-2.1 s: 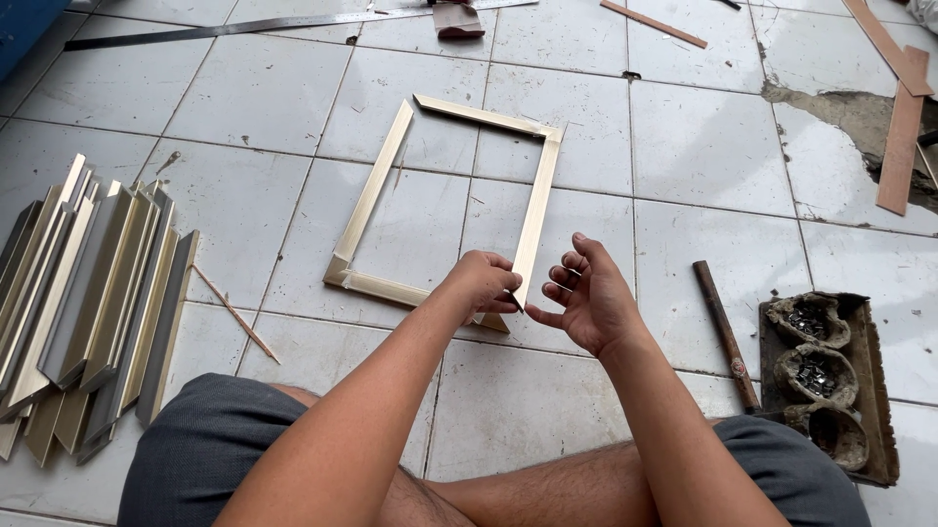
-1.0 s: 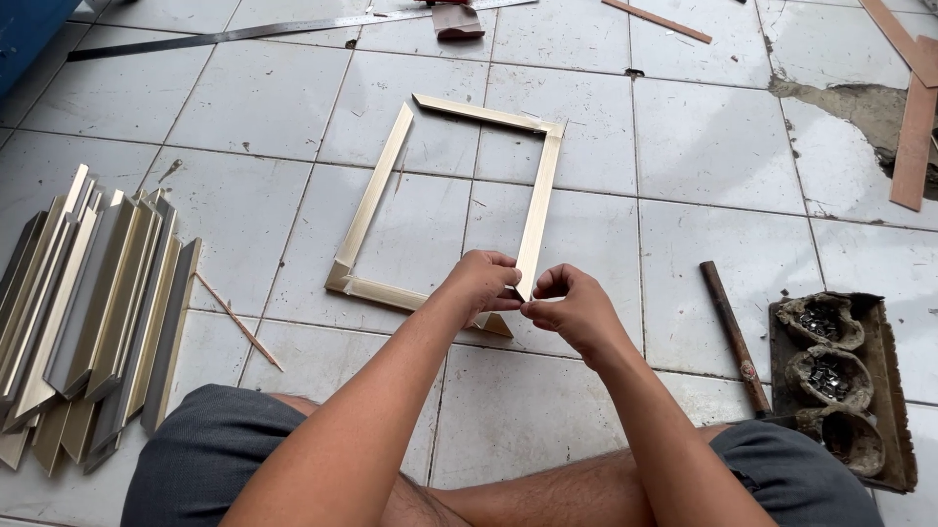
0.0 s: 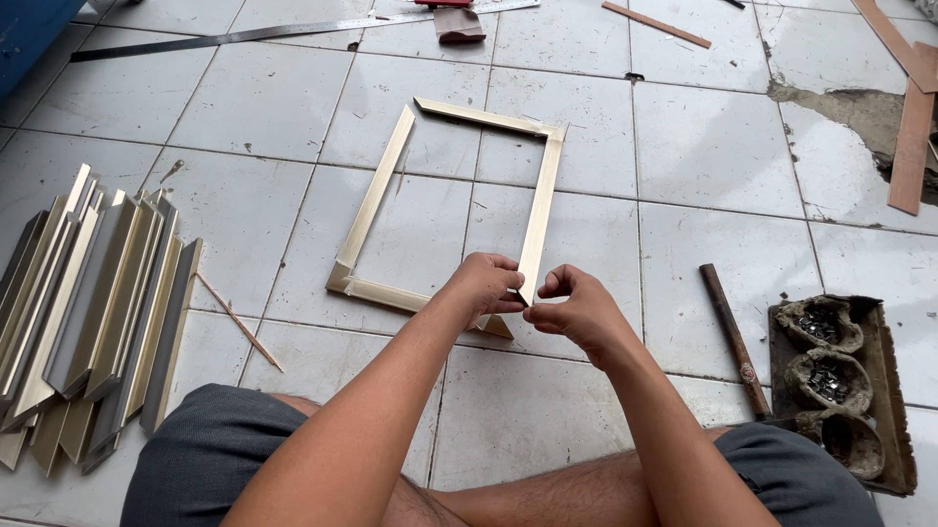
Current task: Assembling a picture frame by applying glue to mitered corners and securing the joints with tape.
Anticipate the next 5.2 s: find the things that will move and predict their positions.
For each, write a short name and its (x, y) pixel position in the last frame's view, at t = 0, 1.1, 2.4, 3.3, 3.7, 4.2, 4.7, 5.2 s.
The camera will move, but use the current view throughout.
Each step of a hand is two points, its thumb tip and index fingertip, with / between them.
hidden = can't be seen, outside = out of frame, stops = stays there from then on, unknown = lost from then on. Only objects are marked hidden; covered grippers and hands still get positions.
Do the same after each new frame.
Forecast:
left hand: (518, 281)/(518, 273) (519, 281)/(520, 274) (523, 284)/(529, 281) (484, 327)/(495, 313) (490, 330)/(496, 313) (503, 330)/(505, 310) stops
right hand: (523, 315)/(545, 294) (534, 310)/(533, 305) (553, 281)/(543, 294) (530, 311)/(536, 320) (533, 308)/(536, 330) stops

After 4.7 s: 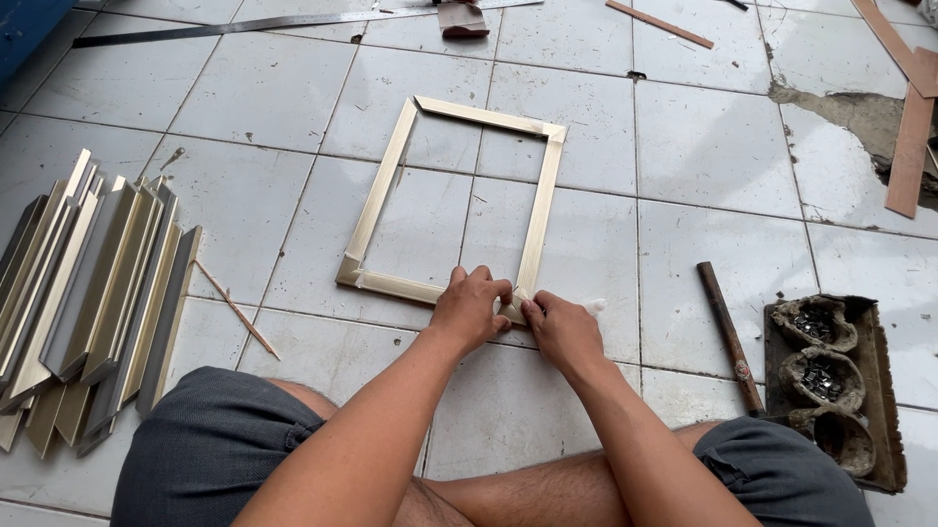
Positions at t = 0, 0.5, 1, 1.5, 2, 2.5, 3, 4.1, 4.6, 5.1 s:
gold picture frame: (453, 211) (453, 210) (454, 210) (454, 209) (455, 210) (451, 211) (448, 213) (418, 215) stops
small white glue bottle: (594, 307) (594, 307) (594, 307) (594, 307) (594, 307) (594, 307) (594, 307) (596, 308) (558, 321) (542, 327)
left hand: (499, 318)/(503, 305) (503, 319)/(506, 307) (505, 318)/(507, 305) (505, 317)/(507, 303) (504, 319)/(507, 302) (503, 315)/(527, 286) (511, 308)/(530, 303) (496, 304)/(514, 287) stops
right hand: (531, 301)/(534, 322) (533, 301)/(534, 324) (533, 299)/(534, 322) (534, 300)/(534, 321) (534, 302)/(534, 321) (535, 306)/(534, 322) (527, 309)/(532, 338) (587, 315)/(578, 303) (557, 342)/(564, 328) (543, 346)/(558, 343)

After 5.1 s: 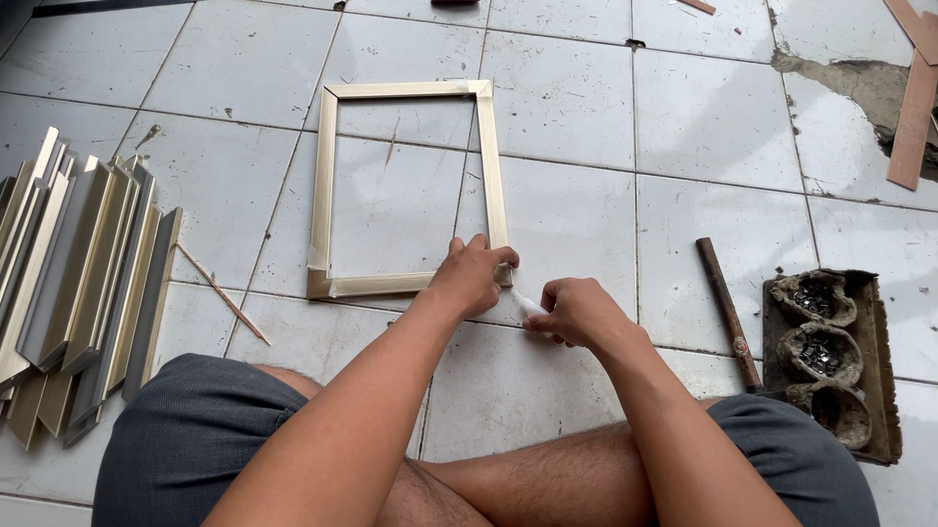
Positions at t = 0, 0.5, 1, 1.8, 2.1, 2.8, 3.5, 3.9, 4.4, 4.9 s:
small white glue bottle: (531, 307) (530, 308) (531, 309) (532, 310) (532, 310) (531, 310) (561, 293) (573, 268) (575, 266) (567, 272)
right hand: (532, 326)/(547, 323) (530, 323)/(547, 322) (531, 319)/(547, 320) (531, 317)/(547, 321) (531, 316)/(547, 320) (531, 317)/(546, 320) (559, 304)/(566, 298) (567, 282)/(574, 262) (585, 281)/(595, 250) (584, 272)/(585, 267)

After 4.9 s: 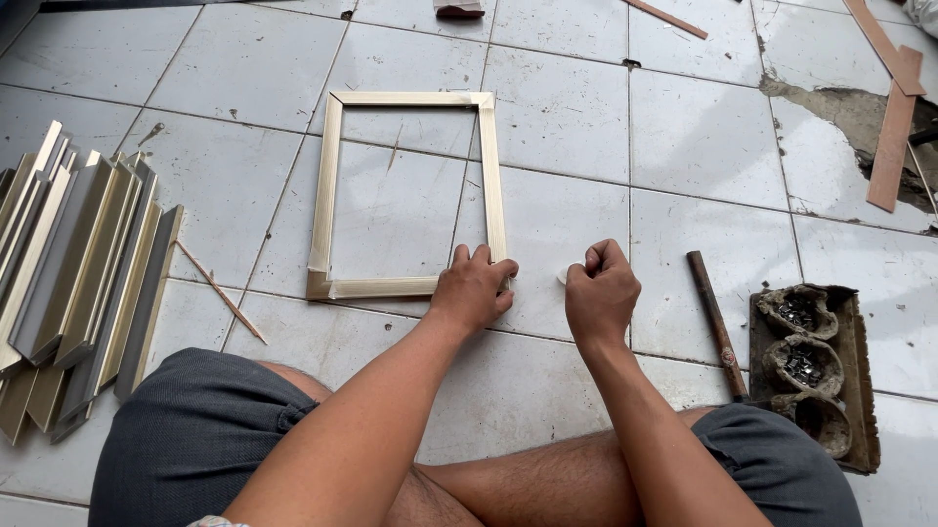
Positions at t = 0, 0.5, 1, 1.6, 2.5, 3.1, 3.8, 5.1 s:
gold picture frame: (407, 193) (412, 194) (419, 211) (486, 262) (435, 199) (419, 197) (435, 189) (466, 226)
small white glue bottle: (564, 275) (564, 275) (564, 275) (564, 275) (564, 275) (564, 275) (564, 275) (604, 251)
left hand: (505, 290)/(509, 271) (504, 289)/(508, 269) (502, 270)/(505, 279) (790, 497)/(787, 460) (442, 290)/(425, 272) (464, 309)/(444, 284) (403, 278)/(382, 252) (414, 276)/(441, 272)
right hand: (586, 278)/(587, 274) (531, 299)/(523, 300) (732, 278)/(741, 278) outside (525, 278)/(530, 269) (518, 316)/(529, 299) (576, 294)/(619, 256) (595, 254)/(594, 242)

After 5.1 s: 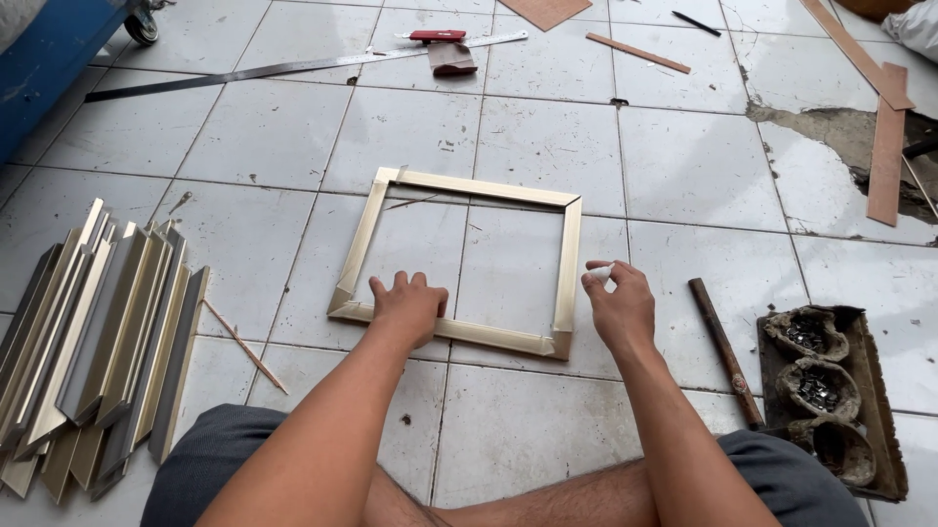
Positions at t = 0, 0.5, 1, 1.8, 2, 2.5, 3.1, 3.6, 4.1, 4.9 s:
gold picture frame: (462, 261) (427, 265) (425, 223) (417, 208) (414, 210) (406, 228) (412, 233) stops
small white glue bottle: (598, 275) (593, 278) (586, 275) (535, 256) (526, 269) (503, 329) (543, 322) (548, 301) stops
left hand: (417, 313)/(444, 306) (501, 366)/(492, 316) (425, 315)/(430, 294) (429, 296)/(442, 274) (430, 296)/(441, 274) (437, 301)/(449, 300) (482, 328)/(485, 319) (488, 334)/(488, 325) (477, 311)/(497, 307) (488, 321)/(495, 312)
right hand: (590, 278)/(589, 267) (585, 282)/(582, 270) (582, 283)/(581, 271) (535, 263)/(525, 255) (528, 275)/(517, 267) (519, 322)/(514, 318) (562, 319)/(559, 301) (581, 322)/(597, 298) (527, 336)/(528, 331) (516, 320)/(514, 323)

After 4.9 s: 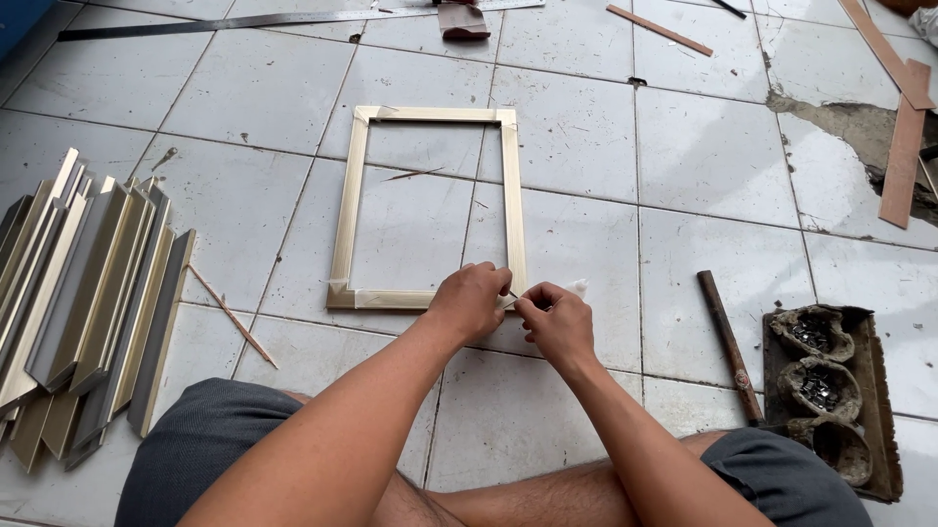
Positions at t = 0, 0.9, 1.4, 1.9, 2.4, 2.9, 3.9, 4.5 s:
left hand: (493, 306)/(500, 297) (491, 300)/(493, 301) (493, 307)/(497, 300) (494, 320)/(494, 302) (496, 311)/(495, 300) (483, 308)/(490, 295) (488, 292)/(487, 293) (474, 294)/(488, 292)
right hand: (522, 307)/(519, 309) (526, 295)/(516, 289) (525, 315)/(533, 293) (523, 307)/(529, 298) (513, 299)/(518, 291) (523, 316)/(532, 293) (528, 298)/(529, 289) (534, 306)/(536, 289)

